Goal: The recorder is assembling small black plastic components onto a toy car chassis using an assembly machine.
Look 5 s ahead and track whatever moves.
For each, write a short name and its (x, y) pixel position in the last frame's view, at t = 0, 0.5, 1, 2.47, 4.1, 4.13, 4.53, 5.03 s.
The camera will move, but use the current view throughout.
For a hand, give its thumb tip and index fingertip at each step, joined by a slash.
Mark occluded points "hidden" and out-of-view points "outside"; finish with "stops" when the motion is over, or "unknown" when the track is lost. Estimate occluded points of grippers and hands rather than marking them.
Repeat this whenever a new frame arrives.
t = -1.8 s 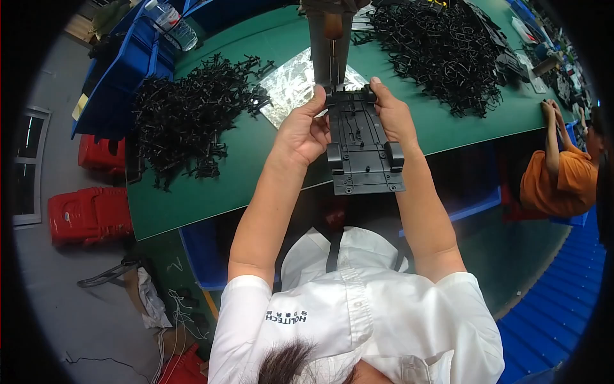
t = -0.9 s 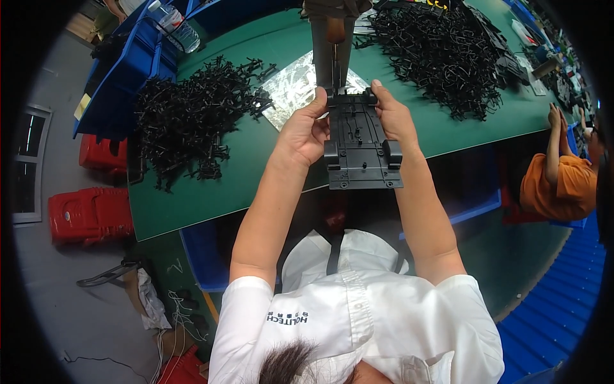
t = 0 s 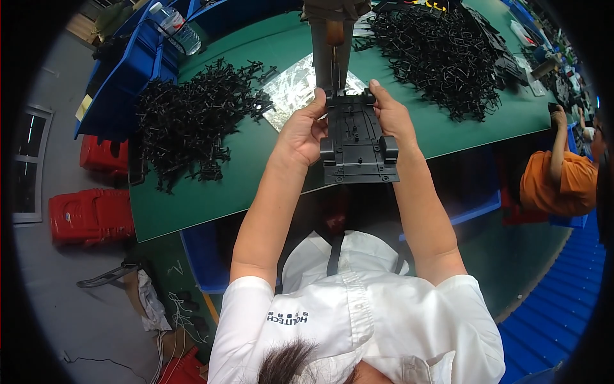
black plastic toy car chassis: (356, 133) (352, 137) (353, 162) (345, 163) (341, 159) stops
left hand: (320, 89)/(330, 99) (319, 90)/(330, 100) (319, 111)/(331, 117) (306, 118)/(318, 121) (299, 105)/(313, 111) stops
right hand: (371, 82)/(366, 95) (371, 80)/(366, 99) (370, 105)/(358, 109) (354, 102)/(342, 111) (352, 95)/(340, 104) stops

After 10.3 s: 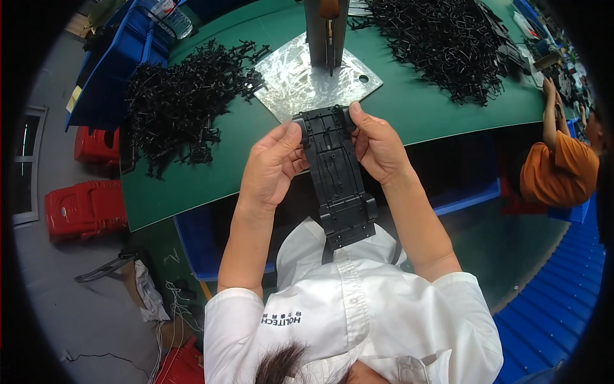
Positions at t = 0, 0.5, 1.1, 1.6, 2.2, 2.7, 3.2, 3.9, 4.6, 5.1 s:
black plastic toy car chassis: (336, 175) (335, 184) (334, 190) (335, 193) (344, 195) (349, 198) (356, 202) (368, 201) (384, 162) (401, 158)
left hand: (295, 127)/(309, 123) (293, 139)/(306, 133) (290, 146)/(302, 141) (291, 148)/(303, 141) (304, 168)/(319, 145) (303, 176)/(324, 151) (310, 184)/(323, 152) (326, 193)/(325, 158) (334, 169)/(321, 135) (333, 154)/(346, 163)
right hand: (356, 103)/(337, 118) (356, 110)/(335, 125) (351, 118)/(334, 132) (351, 118)/(331, 131) (351, 123)/(333, 139) (349, 129)/(341, 144) (345, 134)/(338, 149) (345, 136)/(340, 157) (383, 187)/(367, 159) (403, 148)/(382, 139)

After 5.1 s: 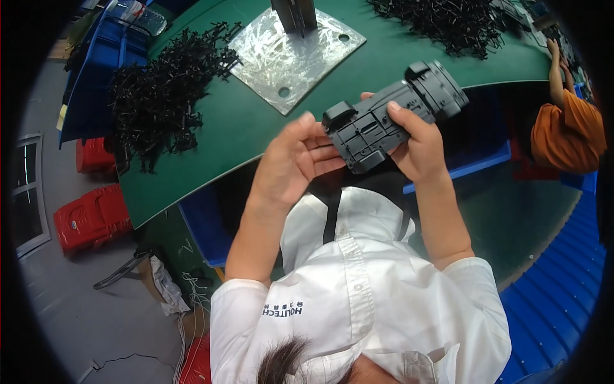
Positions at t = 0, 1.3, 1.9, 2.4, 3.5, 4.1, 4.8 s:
black plastic toy car chassis: (394, 115) (351, 100) (360, 86) (354, 58) (333, 38) (331, 32) (331, 30)
left hand: (313, 118)/(332, 126) (319, 140)/(333, 141) (325, 120)/(339, 123) (308, 76)/(320, 85) (286, 42)/(299, 49) (285, 36)/(297, 44) (285, 31)/(297, 40)
right hand: (395, 104)/(370, 97) (379, 137)/(367, 130) (394, 122)/(374, 123) (380, 82)/(361, 87) (337, 46)/(326, 57) (338, 41)/(327, 52) (336, 37)/(329, 50)

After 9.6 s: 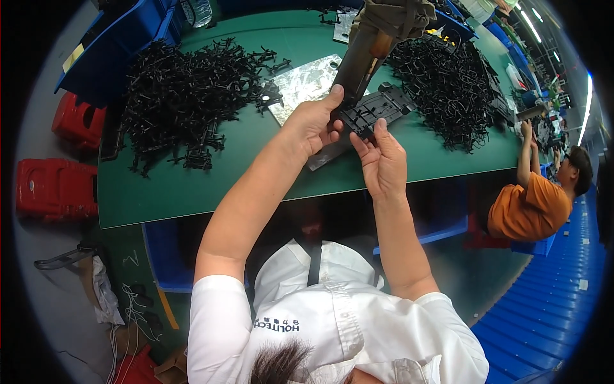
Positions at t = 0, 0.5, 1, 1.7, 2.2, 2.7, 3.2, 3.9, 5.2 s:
black plastic toy car chassis: (373, 110) (373, 116) (373, 158) (320, 151) (324, 122) (325, 111) (324, 100) (322, 96) (325, 95)
left hand: (341, 86)/(346, 105) (337, 99)/(343, 116) (344, 164)/(346, 178) (325, 196)/(331, 190) (335, 156)/(341, 155) (334, 133)/(340, 139) (338, 120)/(343, 127) unknown
right hand: (385, 121)/(371, 124) (378, 132)/(367, 134) (385, 187)/(371, 185) (369, 163)/(350, 176) (368, 130)/(356, 144) (369, 118)/(359, 129) (369, 107)/(361, 116) (371, 102)/(360, 109) (371, 102)/(356, 107)

